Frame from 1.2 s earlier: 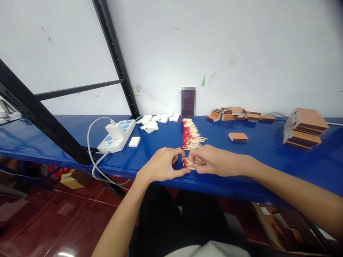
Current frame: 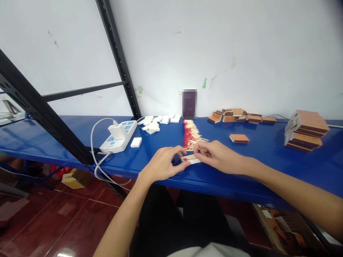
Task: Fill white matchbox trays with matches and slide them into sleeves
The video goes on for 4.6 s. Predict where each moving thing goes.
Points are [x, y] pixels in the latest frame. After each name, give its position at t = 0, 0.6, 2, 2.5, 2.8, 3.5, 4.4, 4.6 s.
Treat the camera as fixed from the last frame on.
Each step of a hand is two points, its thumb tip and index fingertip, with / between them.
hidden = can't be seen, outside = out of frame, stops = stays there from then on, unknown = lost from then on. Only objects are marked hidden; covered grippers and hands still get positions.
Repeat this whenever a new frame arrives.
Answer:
white matchbox tray: [191, 160] [192, 162] [193, 163] [193, 163] [192, 161] [191, 161] [191, 163] [184, 169]
orange matchbox sleeve: [240, 138] [240, 138] [240, 138] [240, 138] [236, 138] [207, 162] [203, 162] [193, 167]
small bunch of red-tipped matches: [190, 158] [192, 161] [192, 162] [193, 162] [192, 161] [190, 161] [189, 163] [183, 168]
left hand: [190, 163]/[188, 156] [189, 169]/[190, 158] [192, 170]/[192, 161] [190, 169]/[192, 160] [189, 167]/[191, 159] [189, 169]/[190, 158] [190, 172]/[190, 157] [190, 186]/[189, 154]
right hand: [195, 156]/[199, 159] [196, 157]/[195, 158] [196, 162]/[197, 165] [196, 156]/[195, 157] [237, 138]/[227, 128] [211, 169]/[204, 162] [206, 170]/[199, 162] [198, 174]/[187, 167]

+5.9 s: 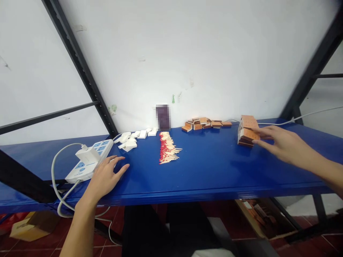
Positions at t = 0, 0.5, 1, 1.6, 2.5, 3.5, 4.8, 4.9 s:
white matchbox tray: [119, 165] [128, 166] [135, 165] [151, 171] [158, 170] [158, 170] [161, 176] [161, 176]
orange matchbox sleeve: hidden hidden [205, 119] [193, 141] [193, 146] stops
small bunch of red-tipped matches: hidden hidden hidden hidden hidden [165, 162] [169, 168] [169, 168]
left hand: [129, 164]/[126, 158] [136, 167]/[138, 161] [135, 167]/[140, 162] [150, 169]/[155, 165] [160, 184]/[160, 170] [162, 180]/[161, 164] [162, 183]/[165, 172] [162, 184]/[166, 172]
right hand: [254, 138]/[250, 132] [254, 135]/[252, 132] [206, 127]/[201, 117] [197, 142]/[189, 138] [184, 167]/[185, 170] [171, 163]/[169, 166] [172, 163]/[174, 168] [172, 162]/[174, 167]

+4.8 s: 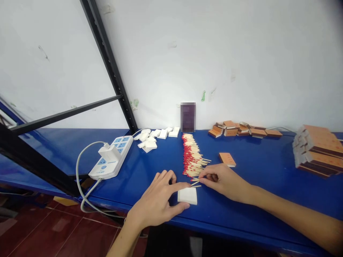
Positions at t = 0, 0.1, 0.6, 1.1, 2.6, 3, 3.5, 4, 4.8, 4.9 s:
white matchbox tray: [188, 196] [187, 196] [188, 198] [196, 207] stops
left hand: [188, 204]/[192, 188] [187, 204]/[192, 189] [187, 210]/[191, 191] [198, 228]/[196, 193] [186, 190]/[184, 175] [189, 194]/[189, 177] [188, 192]/[188, 185] [194, 224]/[189, 199] [193, 220]/[187, 200] [193, 221]/[186, 201]
right hand: [200, 178]/[200, 184] [200, 177]/[200, 183] [199, 176]/[198, 181] [200, 177]/[196, 182] [203, 175]/[204, 180] [201, 175]/[204, 182] [202, 182]/[203, 186] [202, 188]/[199, 192] [202, 190]/[197, 190] [202, 188]/[197, 189]

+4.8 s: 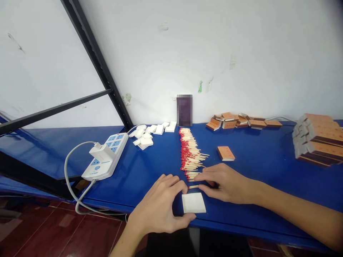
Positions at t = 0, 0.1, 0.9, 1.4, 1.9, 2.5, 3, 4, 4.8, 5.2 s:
right hand: [200, 187]/[195, 188] [200, 186]/[194, 186] [200, 186]/[197, 191] [200, 184]/[194, 188] [201, 179]/[196, 185] [201, 180]/[197, 183] [200, 177]/[195, 182] [201, 177]/[197, 184] [198, 183]/[196, 187] [199, 185]/[194, 188]

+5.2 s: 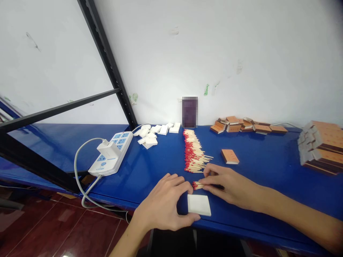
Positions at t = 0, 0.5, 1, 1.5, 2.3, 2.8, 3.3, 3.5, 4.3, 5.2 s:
white matchbox tray: [199, 205] [200, 205] [199, 204] [199, 204] [199, 200] [198, 198] [196, 198] [196, 198] [195, 196] [196, 191]
small bunch of red-tipped matches: [198, 185] [200, 188] [200, 187] [201, 185] [200, 182] [195, 201] [194, 202] [192, 203] [192, 201] [197, 195]
left hand: [199, 222]/[192, 198] [199, 222]/[192, 199] [198, 219]/[192, 197] [198, 220]/[192, 198] [197, 214]/[192, 194] [199, 210]/[191, 193] [197, 210]/[191, 195] [197, 210]/[191, 195] [198, 207]/[189, 196] [194, 202]/[189, 190]
right hand: [205, 185]/[199, 188] [208, 188]/[203, 192] [208, 187]/[203, 192] [207, 185]/[201, 189] [209, 182]/[202, 187] [205, 203]/[199, 208] [205, 207]/[197, 213] [204, 212]/[190, 207] [209, 209]/[194, 205] [207, 199]/[198, 193]

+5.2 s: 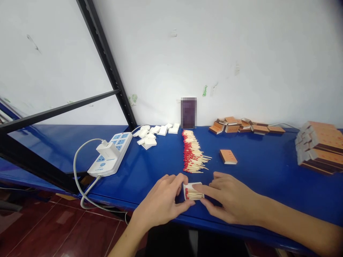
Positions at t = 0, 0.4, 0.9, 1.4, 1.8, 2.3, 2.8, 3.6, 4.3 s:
white matchbox tray: [193, 191] [196, 193] [197, 198] stops
small bunch of red-tipped matches: [195, 195] [196, 198] [197, 203] stops
left hand: [191, 202]/[187, 190] [193, 206]/[188, 191] [193, 212]/[189, 193] [189, 190]/[189, 183] [180, 192]/[189, 198] [174, 176]/[181, 177] [177, 181]/[181, 182] [181, 183]/[185, 171] [180, 183]/[189, 176]
right hand: [204, 199]/[196, 194] [207, 195]/[197, 189] [203, 174]/[201, 177] [203, 174]/[201, 177] [203, 178]/[204, 181] [201, 179]/[200, 178] [200, 179]/[195, 174] stops

